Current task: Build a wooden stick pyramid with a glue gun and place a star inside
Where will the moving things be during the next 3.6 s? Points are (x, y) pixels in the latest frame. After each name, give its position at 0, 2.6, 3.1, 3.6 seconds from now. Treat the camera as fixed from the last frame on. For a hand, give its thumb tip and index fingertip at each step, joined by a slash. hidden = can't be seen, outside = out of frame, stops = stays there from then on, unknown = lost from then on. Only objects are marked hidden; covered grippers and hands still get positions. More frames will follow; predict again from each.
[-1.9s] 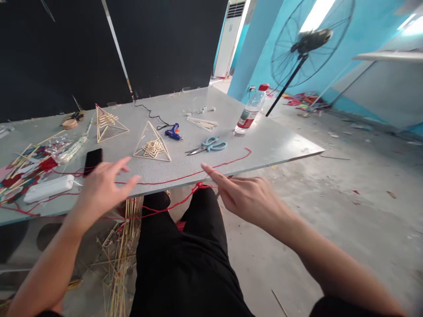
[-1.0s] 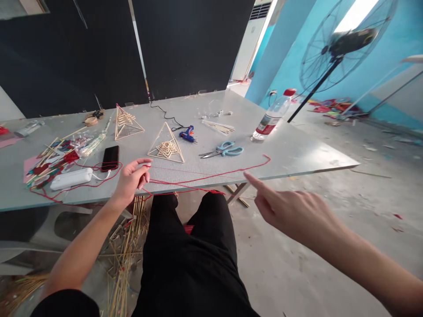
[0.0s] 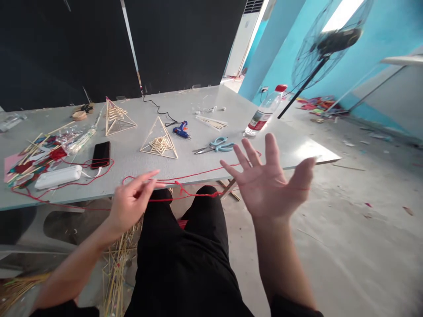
red string: (182, 188) (161, 187) (183, 175) (209, 214)
left hand: (157, 186)/(160, 175) (137, 138)/(135, 154) (104, 158)/(99, 162) (133, 176)/(134, 194)
right hand: (299, 154)/(268, 130) (169, 192)/(176, 203) (234, 175)/(235, 144) (268, 160)/(259, 155)

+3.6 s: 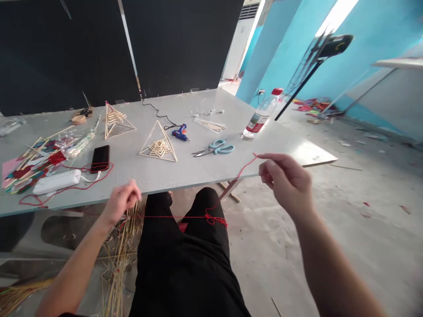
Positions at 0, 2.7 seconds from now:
red string: (210, 217) (135, 199)
left hand: (134, 180)/(134, 198) (110, 179)/(112, 173)
right hand: (268, 163)/(259, 158) (144, 213)/(146, 206)

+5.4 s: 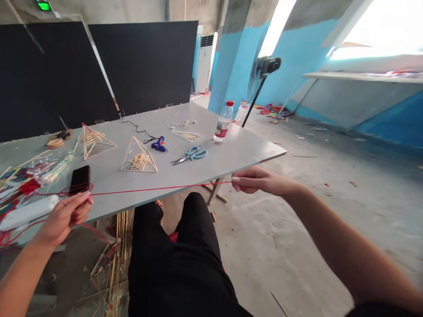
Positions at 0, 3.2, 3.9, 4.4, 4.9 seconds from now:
red string: (159, 188) (151, 239) (168, 217) (175, 222) (169, 250)
left hand: (90, 192)/(92, 204) (126, 222)/(112, 247) (136, 230)/(120, 254) (142, 232)/(134, 260) (147, 248)/(158, 256)
right hand: (238, 181)/(243, 192) (200, 207)/(195, 195) (207, 192)/(225, 203) (235, 188)/(250, 199) unknown

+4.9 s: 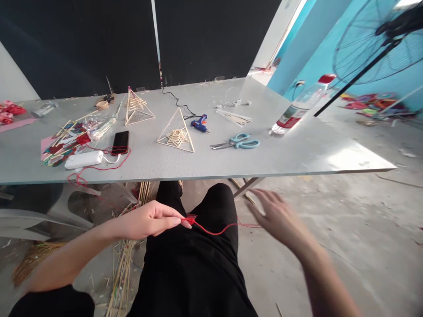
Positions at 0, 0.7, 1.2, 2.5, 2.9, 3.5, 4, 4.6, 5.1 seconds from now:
red string: (202, 228) (192, 218) (198, 215) (198, 229) (197, 228) (197, 232) (197, 226) (198, 213) (204, 218)
left hand: (181, 219)/(188, 229) (172, 218)/(174, 225) (189, 220)/(195, 215) (192, 229)/(193, 235) (188, 228)/(190, 231) (168, 230)/(170, 235) (204, 240)/(207, 231) (189, 203)/(193, 212) (202, 227)/(204, 228)

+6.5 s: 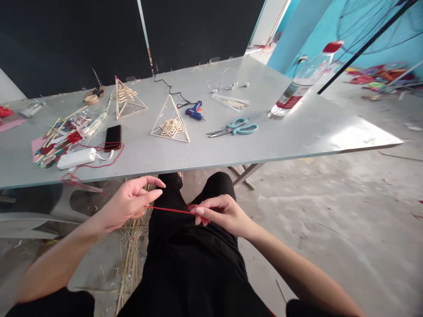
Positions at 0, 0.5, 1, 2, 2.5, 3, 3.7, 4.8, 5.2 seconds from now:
red string: (175, 210) (181, 206) (178, 215) (205, 213) (182, 210) (179, 210) (174, 198) (175, 196) (180, 201)
left hand: (162, 191)/(163, 190) (134, 201)/(134, 196) (129, 216)/(134, 215) (186, 221)/(184, 221) (157, 208)/(167, 212) (153, 201)/(164, 205) (139, 193)/(145, 205) (142, 207)/(134, 218) (138, 207)/(132, 220)
right hand: (196, 213)/(194, 221) (225, 183)/(222, 194) (320, 153)/(308, 168) (402, 143)/(395, 159) unknown

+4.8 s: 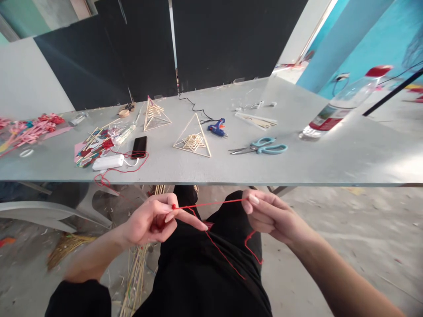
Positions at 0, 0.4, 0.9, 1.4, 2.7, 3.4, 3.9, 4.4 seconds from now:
red string: (202, 205) (206, 211) (204, 233) (202, 221) (203, 215) (206, 221) (207, 217) (198, 199)
left hand: (172, 210)/(164, 219) (170, 209)/(163, 221) (181, 211)/(170, 222) (190, 208)/(178, 217) (191, 208)/(183, 221) (192, 208)/(181, 223) (170, 172)/(166, 181) (187, 157)/(186, 170)
right hand: (248, 195)/(249, 213) (259, 214)/(258, 233) (235, 270)/(225, 280) (204, 202)/(196, 211) (219, 202)/(216, 209) (223, 212)/(223, 214) (313, 251)/(307, 265) (200, 233)/(204, 244)

